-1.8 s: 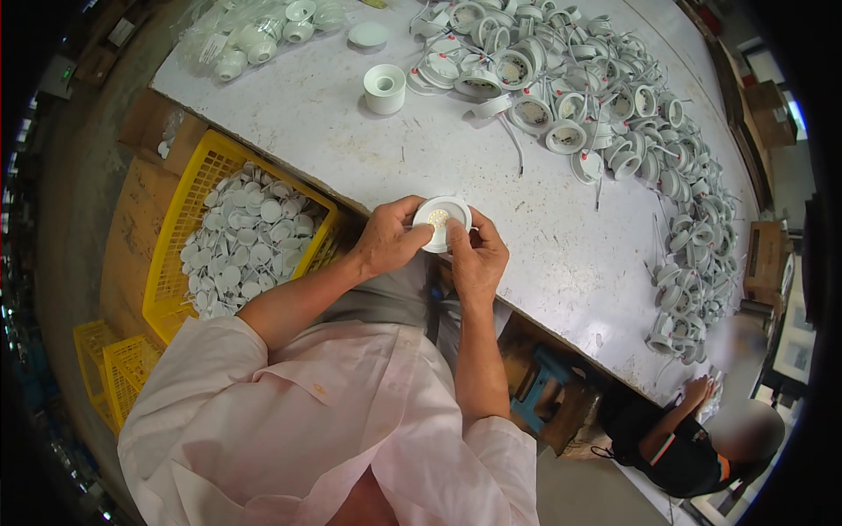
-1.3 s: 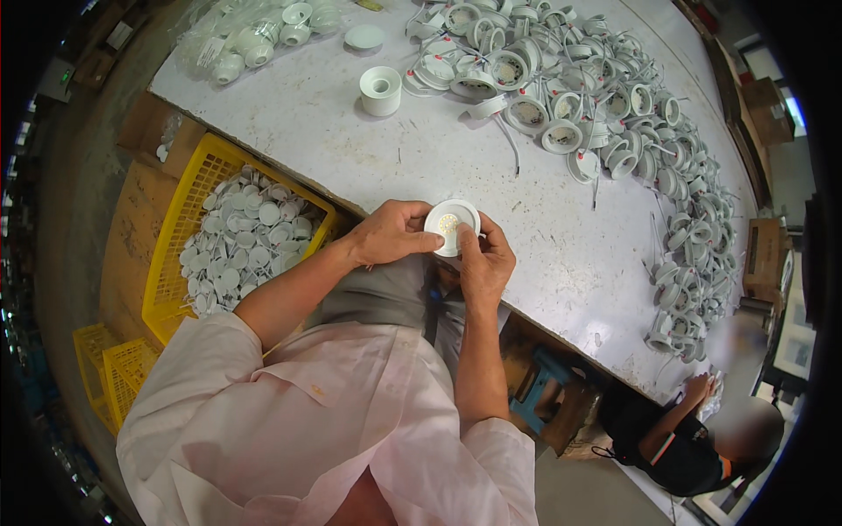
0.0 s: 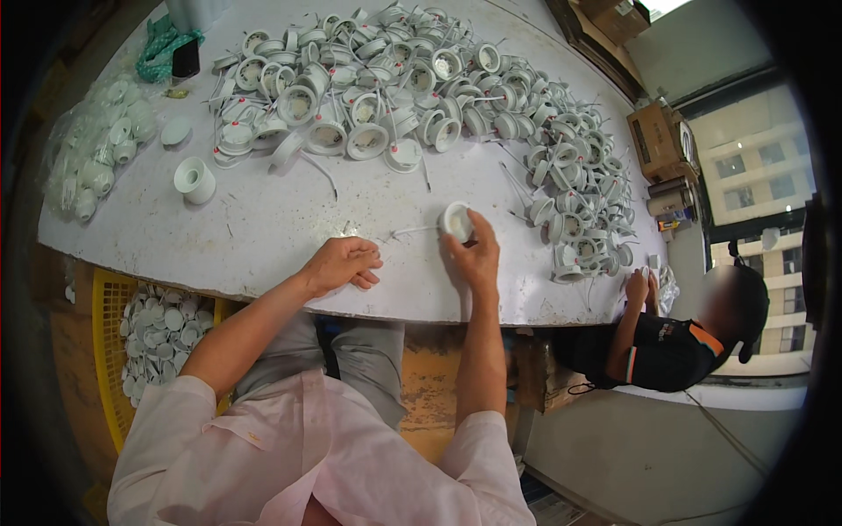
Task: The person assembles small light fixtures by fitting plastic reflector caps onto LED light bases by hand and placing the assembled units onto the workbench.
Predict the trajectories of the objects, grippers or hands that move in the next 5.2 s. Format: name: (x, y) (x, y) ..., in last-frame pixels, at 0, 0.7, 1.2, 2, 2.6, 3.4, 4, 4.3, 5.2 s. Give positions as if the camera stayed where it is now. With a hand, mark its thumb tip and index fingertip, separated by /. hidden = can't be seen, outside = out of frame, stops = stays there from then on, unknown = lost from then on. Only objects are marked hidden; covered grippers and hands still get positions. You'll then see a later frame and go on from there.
white wired LED light base: (457, 221) (508, 184) stops
white wired LED light base: hidden (539, 200) (568, 208) (380, 262) (335, 253) (235, 252) (224, 248) (233, 249) (259, 262)
white plastic reflector cap: (189, 175) (189, 175) (189, 175) (189, 175) (189, 175) (197, 174) (224, 173) (284, 227) (307, 267)
left hand: (377, 257)/(376, 254) (356, 265)/(364, 255) (359, 270)/(366, 258) (369, 293)/(372, 268) (323, 280)/(324, 260) (235, 276)/(240, 256) (227, 271)/(231, 250) (235, 262)/(240, 251) (268, 266)/(264, 252)
right hand: (447, 239)/(469, 214) (521, 204)/(547, 189) (546, 221)/(581, 195) (383, 285)/(404, 228) (341, 252)/(342, 246) (205, 194)/(220, 147) (234, 188)/(249, 149) (289, 248)/(308, 204) (306, 291)/(325, 243)

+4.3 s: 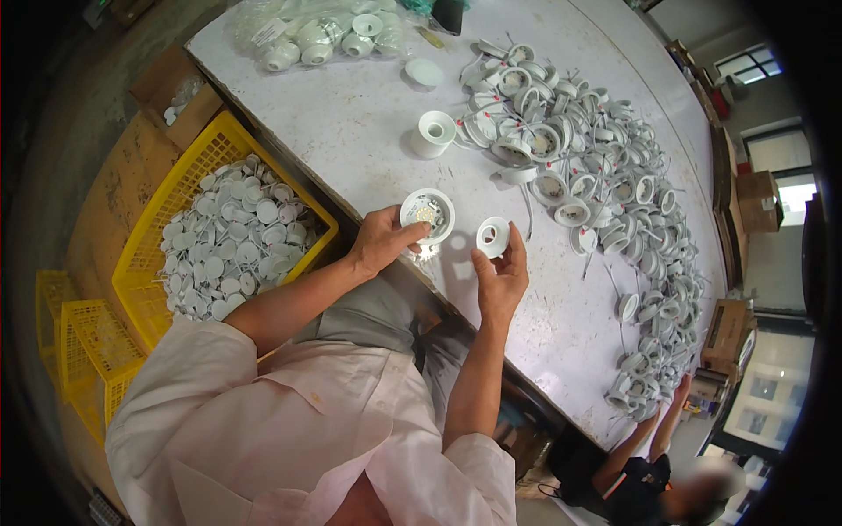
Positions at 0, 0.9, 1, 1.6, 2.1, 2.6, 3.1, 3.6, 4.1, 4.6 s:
white wired LED light base: (428, 216) (442, 243) (443, 242) (457, 250) (460, 258) (460, 261) (458, 264) (468, 267) (474, 266) (492, 291)
white plastic reflector cap: (493, 237) (488, 279) (490, 279) (459, 256) (460, 260) (460, 261) (458, 264) (467, 267) (474, 265) (492, 290)
left hand: (426, 229)/(428, 221) (447, 252)/(446, 236) (449, 251)/(447, 235) (447, 248)/(452, 245) (448, 265)/(447, 255) (448, 266)/(451, 258) (442, 267)/(447, 257) (449, 280)/(455, 265) (458, 279)/(464, 274) (473, 298)/(475, 292)
right hand: (475, 251)/(509, 228) (465, 293)/(502, 267) (466, 293)/(503, 268) (439, 276)/(485, 238) (468, 266)/(472, 255) (468, 262)/(472, 258) (467, 263)/(473, 261) (475, 266)/(480, 263) (482, 273)/(492, 267) (472, 309)/(509, 278)

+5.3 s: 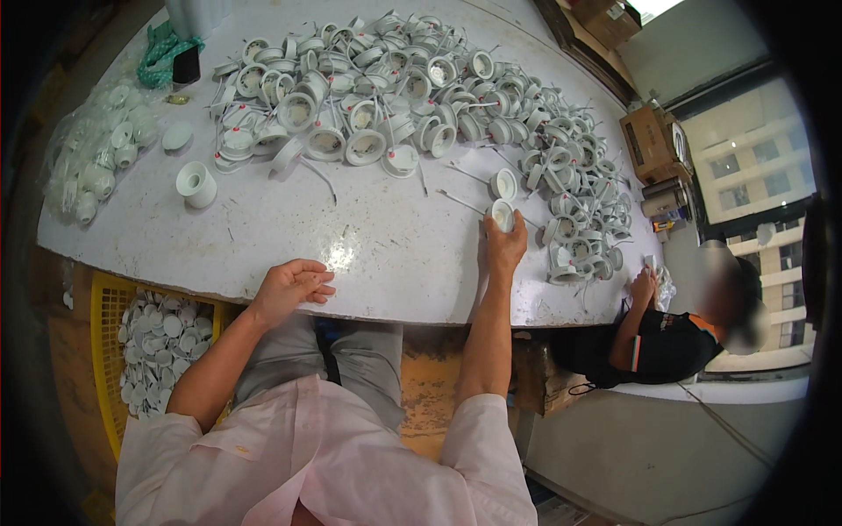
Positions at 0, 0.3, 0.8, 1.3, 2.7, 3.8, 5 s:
white wired LED light base: hidden hidden (554, 233) (601, 238) (358, 283) (231, 265) (239, 252)
white plastic reflector cap: (192, 179) (192, 179) (192, 179) (192, 179) (192, 179) (192, 179) (255, 239)
left hand: (317, 277)/(324, 270) (313, 277)/(321, 270) (310, 277)/(320, 269) (324, 290)/(333, 280) (341, 312)/(350, 290) (230, 287)/(237, 273) (231, 268)/(242, 261)
right hand: (488, 220)/(516, 214) (492, 212)/(519, 207) (539, 231)/(556, 234) (580, 244)/(591, 245) (376, 280)/(367, 255) (217, 203)/(230, 160) (264, 260)/(267, 213)

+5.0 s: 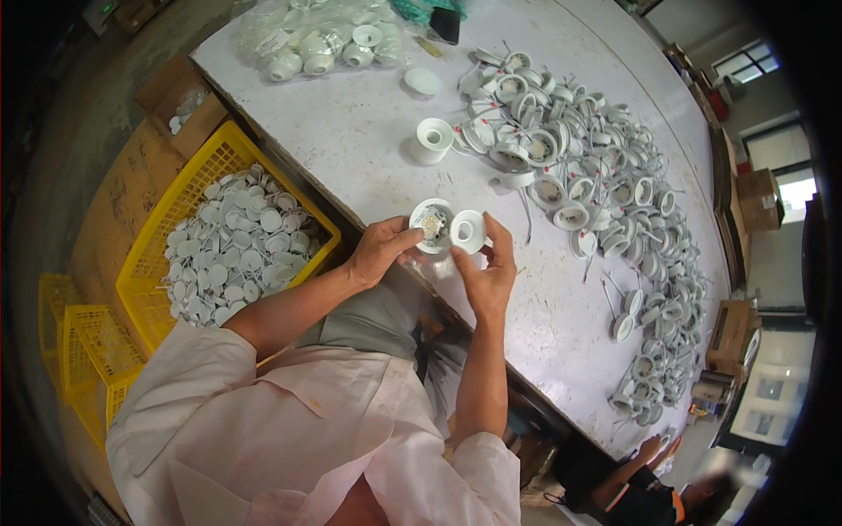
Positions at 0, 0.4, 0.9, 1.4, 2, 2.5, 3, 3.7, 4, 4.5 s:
white wired LED light base: (432, 225) (448, 237) (452, 246) (453, 256) (459, 261) (471, 266) (495, 281) (611, 363) (619, 356) hidden
white plastic reflector cap: (468, 231) (463, 246) (449, 245) (449, 254) (454, 258) (465, 263) (485, 277) (603, 362) (610, 354) hidden
left hand: (417, 233)/(427, 233) (430, 235)/(436, 249) (437, 248)/(440, 249) (436, 259)/(434, 250) (438, 266)/(441, 256) (451, 271)/(454, 268) (467, 283)/(466, 283) (475, 292)/(479, 287) (472, 290)/(475, 286) (464, 289)/(472, 283)
right hand: (454, 250)/(485, 216) (444, 270)/(479, 227) (439, 268)/(474, 227) (458, 257)/(462, 243) (462, 262)/(466, 252) (476, 269)/(481, 259) (465, 301)/(507, 269) (598, 358)/(614, 367) (604, 350)/(623, 359) (618, 312)/(638, 307)

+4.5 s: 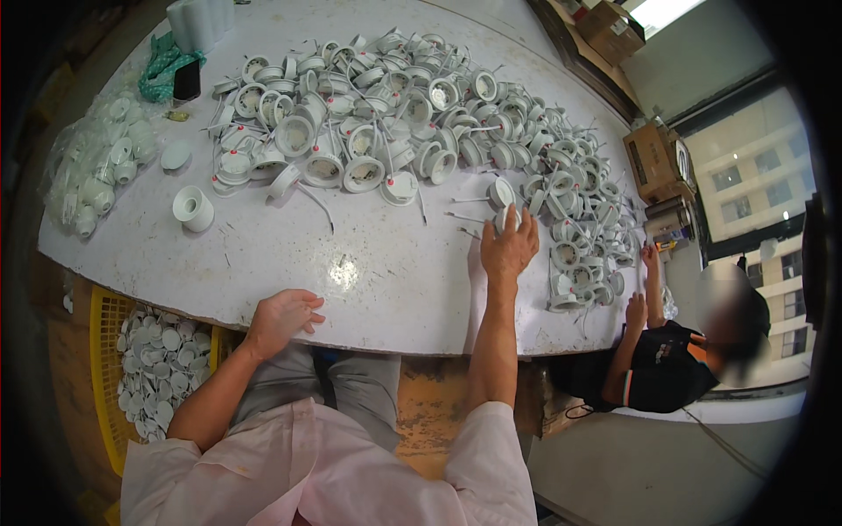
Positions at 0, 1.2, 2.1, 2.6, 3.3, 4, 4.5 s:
white wired LED light base: hidden (531, 152) (328, 287) (316, 288) (230, 297) (221, 286) (242, 287)
white plastic reflector cap: (188, 204) (188, 204) (188, 204) (188, 204) (190, 203) (213, 213) (237, 294)
left hand: (307, 311)/(314, 300) (314, 313)/(322, 301) (323, 323)/(321, 282) (304, 313)/(307, 289) (225, 317)/(234, 305) (218, 306)/(227, 291) (232, 299)/(246, 303)
right hand: (497, 225)/(515, 206) (528, 180)/(541, 170) (342, 294)/(344, 273) (324, 288)/(326, 267) (201, 221)/(215, 180) (223, 226)/(233, 189) (250, 318)/(249, 260)

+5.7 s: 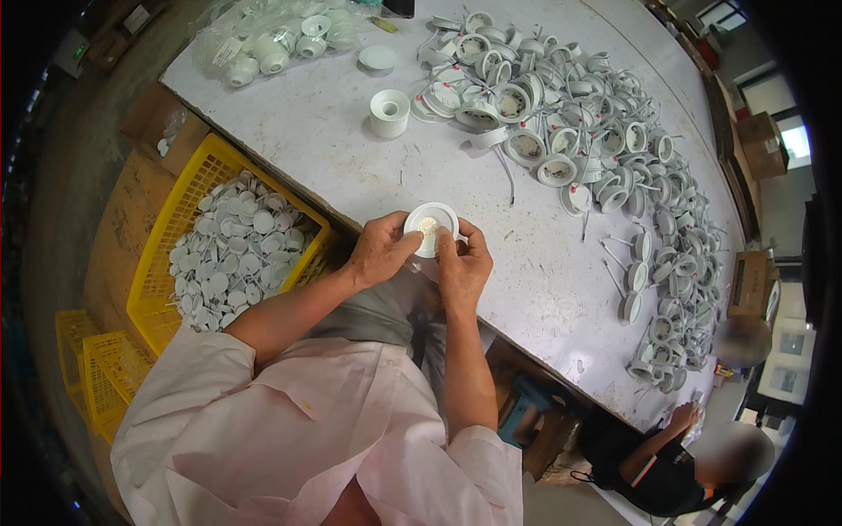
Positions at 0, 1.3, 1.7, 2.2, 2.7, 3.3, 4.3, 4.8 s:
white wired LED light base: (430, 229) (531, 284) (615, 345) (624, 337) stops
white wired LED light base: hidden hidden hidden hidden (634, 203) (661, 209) (504, 259) (487, 239)
white plastic reflector cap: (430, 229) (533, 285) (616, 345) (625, 337) stops
left hand: (419, 237)/(423, 230) (470, 267)/(472, 269) (462, 269)/(466, 268) (450, 264)/(456, 261) (439, 269)/(448, 265) (439, 269)/(450, 265) (475, 273)/(490, 262) (466, 273)/(468, 240)
right hand: (441, 233)/(449, 225) (511, 297)/(552, 275) (607, 340)/(625, 348) (624, 332)/(640, 341) (629, 216)/(648, 208) (653, 217)/(664, 216) (523, 271)/(534, 262) (490, 243)/(490, 236)

